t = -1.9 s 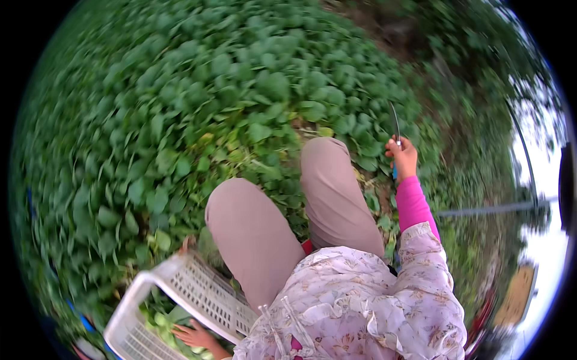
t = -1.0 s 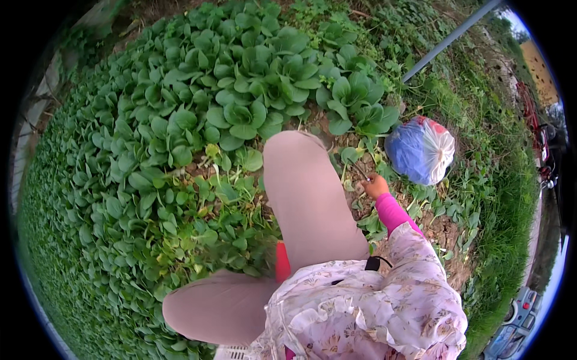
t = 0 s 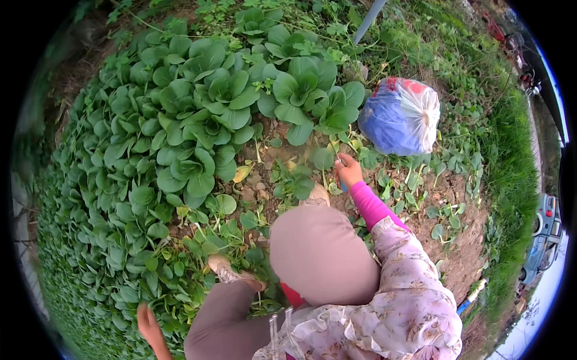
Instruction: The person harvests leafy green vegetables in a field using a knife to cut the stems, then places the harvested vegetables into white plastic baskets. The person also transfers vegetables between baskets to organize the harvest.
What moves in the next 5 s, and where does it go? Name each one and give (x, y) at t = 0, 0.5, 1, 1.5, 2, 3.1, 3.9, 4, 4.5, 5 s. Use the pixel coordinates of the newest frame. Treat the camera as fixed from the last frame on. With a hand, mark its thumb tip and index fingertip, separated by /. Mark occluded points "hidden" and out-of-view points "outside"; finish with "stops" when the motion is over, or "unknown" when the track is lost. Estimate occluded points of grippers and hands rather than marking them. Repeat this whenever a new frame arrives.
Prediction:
knife with blue handle: (338, 158) (329, 152) (320, 146) (319, 145) (308, 148) (313, 138) (304, 131) (305, 129) (316, 120) (331, 107)
bunch of bok choy: (334, 106) (334, 106) (290, 112) (288, 117) (292, 115) (268, 111) (259, 106) (258, 107) (256, 111) (272, 148)
left hand: (154, 312)/(154, 309) (339, 137)/(346, 129) (292, 122)/(297, 119) (293, 125)/(298, 122) (294, 129)/(299, 129) (300, 130)/(304, 119) (271, 123)/(276, 110) (269, 123)/(274, 110) (263, 129)/(268, 116) (284, 163)/(290, 145)
right hand: (335, 161)/(336, 155) (325, 157)/(326, 152) (324, 148)/(321, 145) (320, 149)/(322, 143) (317, 152)/(319, 141) (313, 143)/(314, 136) (307, 131)/(302, 129) (308, 130)/(303, 130) (295, 131)/(294, 125) (322, 127)/(319, 113)

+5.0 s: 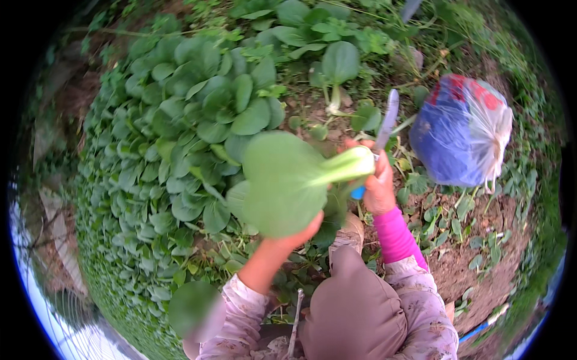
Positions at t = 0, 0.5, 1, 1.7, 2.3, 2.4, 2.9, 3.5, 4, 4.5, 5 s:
knife with blue handle: (383, 137) (354, 172) (314, 164) (275, 155) (251, 150) (252, 153) (286, 155) (291, 166) (260, 169) (250, 160) (237, 159)
bunch of bok choy: (302, 180) (309, 229) (254, 201) (221, 196) (220, 197) (220, 199) (257, 238) (268, 239) (227, 212) (209, 210) (212, 215)
left hand: (314, 204)/(323, 182) (341, 253)/(312, 189) (281, 195)/(273, 162) (234, 183)/(223, 164) (233, 188)/(222, 170) (233, 191)/(222, 174) (280, 262)/(268, 223) (278, 260)/(255, 209) (232, 197)/(221, 171) (210, 193)/(199, 185) (216, 198)/(207, 190)
right hand: (365, 174)/(366, 138) (322, 220)/(335, 182) (323, 181)/(321, 174) (267, 145)/(270, 142) (255, 145)/(253, 141) (261, 150)/(259, 147) (285, 192)/(282, 160) (283, 197)/(284, 186) (269, 175)/(266, 167) (250, 160)/(251, 159) (249, 166)/(247, 162)

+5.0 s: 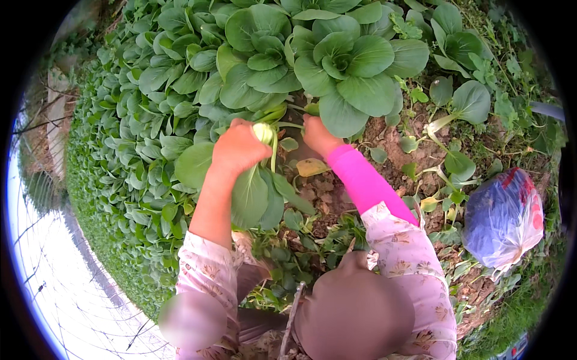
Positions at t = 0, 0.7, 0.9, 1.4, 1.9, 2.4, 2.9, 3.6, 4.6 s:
knife with blue handle: (298, 110) (301, 108) (309, 116) (340, 149) (364, 168) (413, 161) (406, 162) (380, 175) (300, 124)
bunch of bok choy: (251, 166) (254, 169) (254, 175) (276, 229) (271, 264) (253, 275) (257, 279) (323, 240) (258, 196)
left hand: (267, 150)/(256, 133) (265, 153)/(253, 127) (266, 159)/(256, 132) (273, 239)/(271, 200) (266, 276)/(271, 240) (243, 284)/(239, 240) (241, 297)/(248, 240) (317, 271)/(311, 186) (262, 186)/(252, 152)
right hand: (309, 125)/(307, 119) (305, 115)/(305, 111) (304, 126)/(304, 122) (330, 160)/(332, 134) (333, 204)/(346, 167) (378, 207)/(401, 167) (361, 210)/(386, 161) (349, 199)/(352, 185) (308, 129)/(302, 121)

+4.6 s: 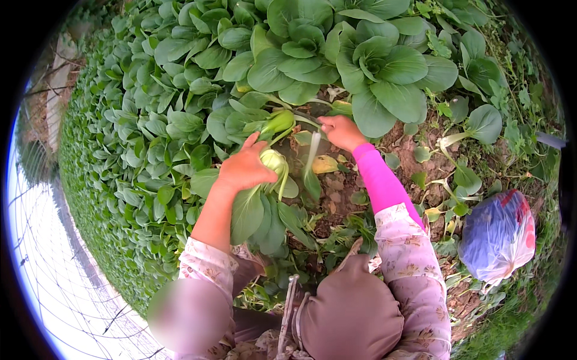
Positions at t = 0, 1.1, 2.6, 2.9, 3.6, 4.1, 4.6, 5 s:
knife with blue handle: (311, 121) (240, 156) outside outside (136, 276) (130, 263) (335, 226) (457, 208)
bunch of bok choy: (263, 189) (238, 274) outside outside (308, 357) (300, 350) hidden hidden
left hand: (270, 178)/(261, 143) (223, 296)/(211, 235) outside outside (299, 359)/outside outside (274, 325)/(268, 327) (230, 323)/(224, 323)
right hand: (320, 127)/(314, 119) (240, 233)/(231, 160) outside outside (143, 282)/(132, 270) (142, 272)/(132, 256) (343, 267)/(391, 237) (438, 215)/(451, 210)

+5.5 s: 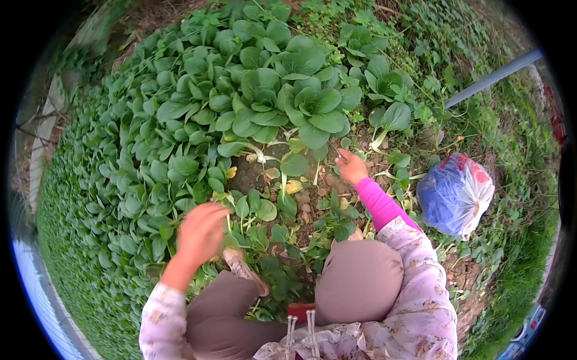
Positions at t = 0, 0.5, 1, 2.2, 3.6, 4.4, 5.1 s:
knife with blue handle: (339, 153) (323, 158) (320, 162) (305, 149) (311, 149) (283, 175) (347, 144)
bunch of bok choy: (315, 110) (304, 93) (291, 104) (274, 120) (305, 178) (284, 187) (296, 167)
left hand: (220, 222)/(227, 211) (303, 122)/(306, 107) (285, 127)/(287, 121) (275, 147)/(275, 139) (303, 205)/(284, 163) (289, 196)/(275, 173) (296, 185)/(292, 162)
right hand: (336, 159)/(339, 150) (321, 162)/(321, 157) (317, 142)/(313, 139) (305, 157)/(304, 154) (299, 185)/(300, 165) (299, 182)/(303, 177) (336, 142)/(336, 145)

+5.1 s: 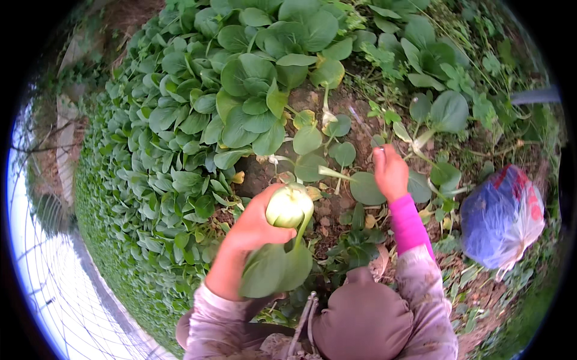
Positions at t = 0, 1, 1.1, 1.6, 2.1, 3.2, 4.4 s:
knife with blue handle: (380, 148) (297, 113) (293, 113) (307, 118) (330, 126) (329, 149) (278, 110)
bunch of bok choy: (285, 225) (240, 148) (242, 152) (243, 150) (279, 186) (284, 234) (229, 154)
left hand: (296, 230)/(297, 189) (250, 144)/(249, 127) (253, 147)/(250, 132) (258, 152)/(250, 136) (298, 211)/(281, 181) (294, 249)/(273, 195) (240, 150)/(231, 130)
right hand: (364, 147)/(366, 147) (299, 115)/(296, 120) (297, 119)/(295, 123) (290, 145)/(289, 140) (319, 164)/(324, 134) (305, 194)/(314, 165) (279, 110)/(278, 114)

